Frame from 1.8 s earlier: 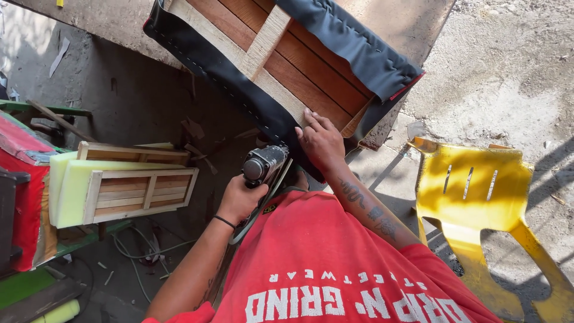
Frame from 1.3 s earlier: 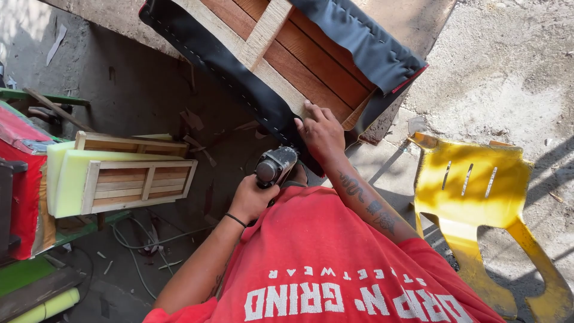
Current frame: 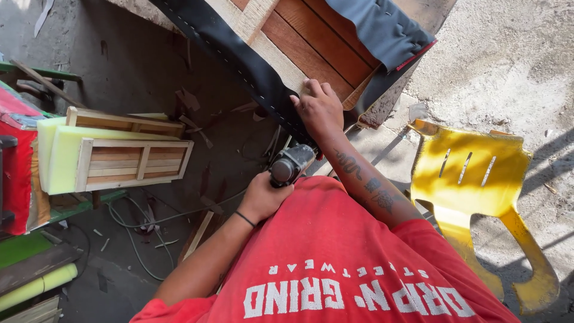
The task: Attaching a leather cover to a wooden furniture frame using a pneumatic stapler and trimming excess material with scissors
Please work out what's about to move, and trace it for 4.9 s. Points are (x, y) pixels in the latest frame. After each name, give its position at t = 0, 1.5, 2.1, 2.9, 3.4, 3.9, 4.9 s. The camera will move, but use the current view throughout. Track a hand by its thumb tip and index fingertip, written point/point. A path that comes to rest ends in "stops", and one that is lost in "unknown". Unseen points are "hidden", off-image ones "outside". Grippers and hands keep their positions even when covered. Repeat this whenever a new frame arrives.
wooden frame with black leather cover: (278, 22) (280, 15) (272, 7) (272, 9) outside (257, 5) outside
pneumatic stapler: (290, 167) (304, 159) (265, 167) (290, 152) (223, 152) (122, 65) outside
left hand: (291, 187)/(284, 189) (307, 179)/(299, 186) (267, 187)/(256, 201) (291, 175)/(283, 178) (231, 166)/(227, 167) (133, 67)/(121, 53) outside
right hand: (291, 99)/(305, 103) (296, 100)/(307, 100) (295, 99)/(308, 103) (292, 101)/(305, 103) (290, 110)/(303, 106) (289, 111)/(298, 109) (339, 133)/(344, 109)

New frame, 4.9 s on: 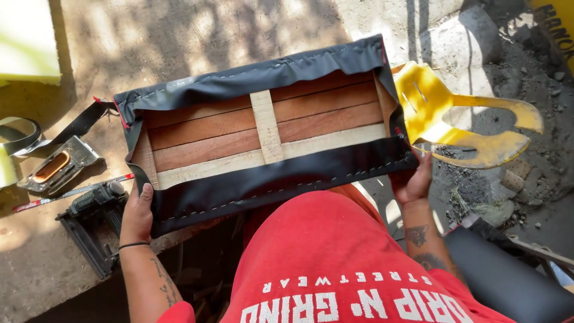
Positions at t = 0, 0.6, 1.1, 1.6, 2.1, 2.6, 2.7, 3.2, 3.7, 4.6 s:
wooden frame with black leather cover: (266, 130) (254, 59) (275, 71) (258, 82) (248, 79) (242, 72) (238, 71) (199, 55) (204, 54) (246, 47)
pneumatic stapler: (94, 224) (94, 224) (94, 224) (94, 224) (94, 224) (94, 224) (94, 224) (94, 224) (94, 224) (90, 208)
left hand: (146, 182)/(146, 169) (223, 175)/(225, 169) (245, 185)/(240, 171) (248, 178)/(248, 161) (250, 169)/(246, 164) (238, 155)/(236, 158) (231, 149)/(230, 153) (183, 98)/(177, 106) (194, 113)/(187, 116) (121, 221)/(98, 225)
right hand: (430, 149)/(403, 136) outside (280, 183)/(267, 164) (262, 190)/(260, 174) (262, 175)/(258, 171) (248, 186)/(265, 168) (242, 175)/(262, 162) (204, 116)/(235, 119) (195, 131)/(221, 136) (209, 143)/(228, 142)

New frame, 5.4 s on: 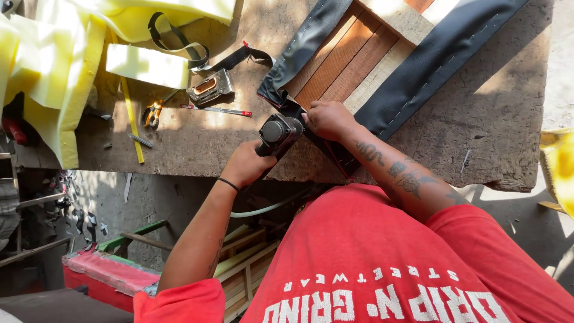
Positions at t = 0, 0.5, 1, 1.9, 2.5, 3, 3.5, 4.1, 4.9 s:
wooden frame with black leather cover: (390, 36) (393, 32) (393, 31) (397, 28) (404, 25) (407, 27) (394, 32) (367, 29) (364, 21)
pneumatic stapler: (278, 137) (286, 144) (291, 155) (303, 177) (314, 172) (324, 171) (268, 183) (248, 170) (246, 153)
left hand: (275, 157)/(268, 160) (284, 163)/(280, 165) (291, 177)/(286, 175) (304, 199)/(301, 193) (314, 196)/(309, 190) (326, 195)/(317, 191) (272, 205)/(272, 202) (252, 188)/(252, 184) (249, 172)/(251, 167)
right hand: (303, 119)/(315, 122) (304, 119)/(315, 122) (304, 120)/(316, 121) (335, 158)/(332, 149) (348, 159)/(356, 148) (354, 163)/(366, 151) (321, 143)/(332, 126) (289, 118)/(266, 99) (274, 127)/(267, 106)

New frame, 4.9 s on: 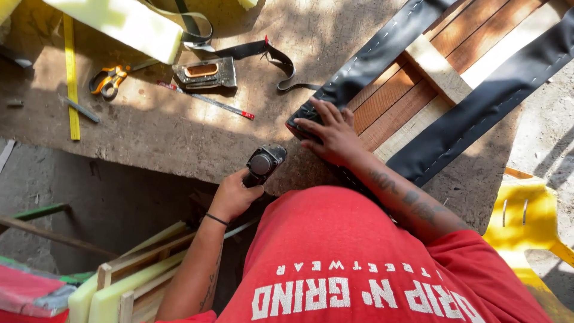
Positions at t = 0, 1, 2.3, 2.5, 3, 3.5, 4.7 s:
wooden frame with black leather cover: (435, 72) (435, 69) (432, 69) (435, 71) (433, 71) (434, 73) (435, 85)
pneumatic stapler: (264, 166) (276, 150) (291, 159) (289, 161) (285, 162) (277, 151) (232, 127)
left hand: (261, 186)/(260, 180) (282, 176)/(280, 173) (301, 186)/(294, 184) (301, 188)/(295, 186) (297, 189)/(290, 186) (292, 173)/(285, 180) (311, 120)/(306, 109)
right hand: (300, 144)/(298, 119) (302, 123)/(312, 112) (307, 110)/(314, 111) (309, 109)/(315, 111) (310, 106)/(315, 109) (315, 102)/(318, 106) (393, 217)/(378, 205)

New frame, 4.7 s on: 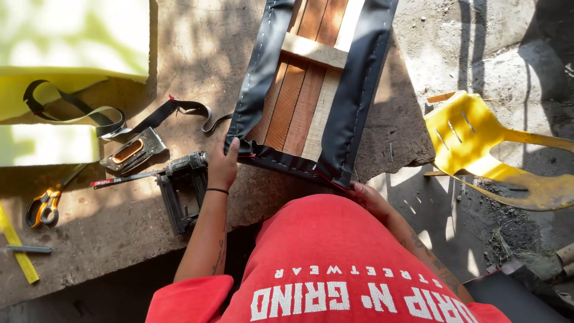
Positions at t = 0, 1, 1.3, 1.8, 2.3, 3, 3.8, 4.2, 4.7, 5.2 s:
wooden frame with black leather cover: (314, 63) (368, 59) (372, 48) (370, 43) (357, 43) (345, 74) (348, 71) (344, 62) (350, 68) (345, 63)
left hand: (235, 140)/(230, 134) (294, 87)/(284, 71) (315, 86)/(291, 69) (350, 133)/(338, 124) (224, 111)/(225, 105) (296, 144)/(302, 130) (305, 129)/(303, 127) (289, 129)/(289, 123) (298, 125)/(294, 123) (289, 113)/(285, 100)
right hand: (351, 181)/(337, 179) (422, 148)/(409, 157) (447, 119)/(440, 118) (365, 87)/(366, 77) (286, 150)/(287, 111) (296, 154)/(304, 138) (302, 138)/(307, 138) (284, 130)/(299, 136) (298, 131)/(313, 141) (287, 123)/(302, 128)

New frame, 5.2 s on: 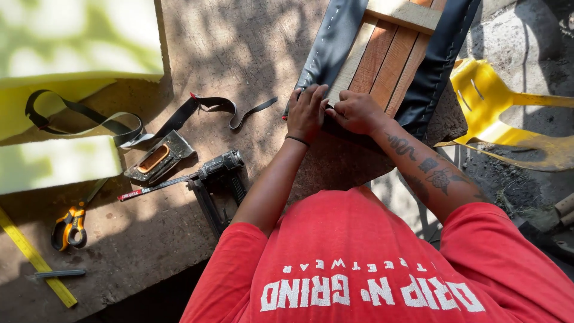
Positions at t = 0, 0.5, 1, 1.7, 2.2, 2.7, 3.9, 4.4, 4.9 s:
wooden frame with black leather cover: (393, 40) (404, 23) (415, 17) (410, 18) (409, 22) (411, 20) (403, 32) (401, 43) (404, 48)
pneumatic stapler: (218, 187) (216, 189) (224, 194) (300, 161) (294, 151) (304, 149) (330, 171) (347, 172) (346, 184)
left hand: (328, 101)/(325, 87) (246, 181)/(213, 175) (252, 189)/(251, 193) (335, 159)/(336, 170) (331, 147)/(331, 157) (347, 150)/(350, 164) (374, 171)/(369, 180) (389, 168)/(388, 179) (391, 188)/(380, 191)

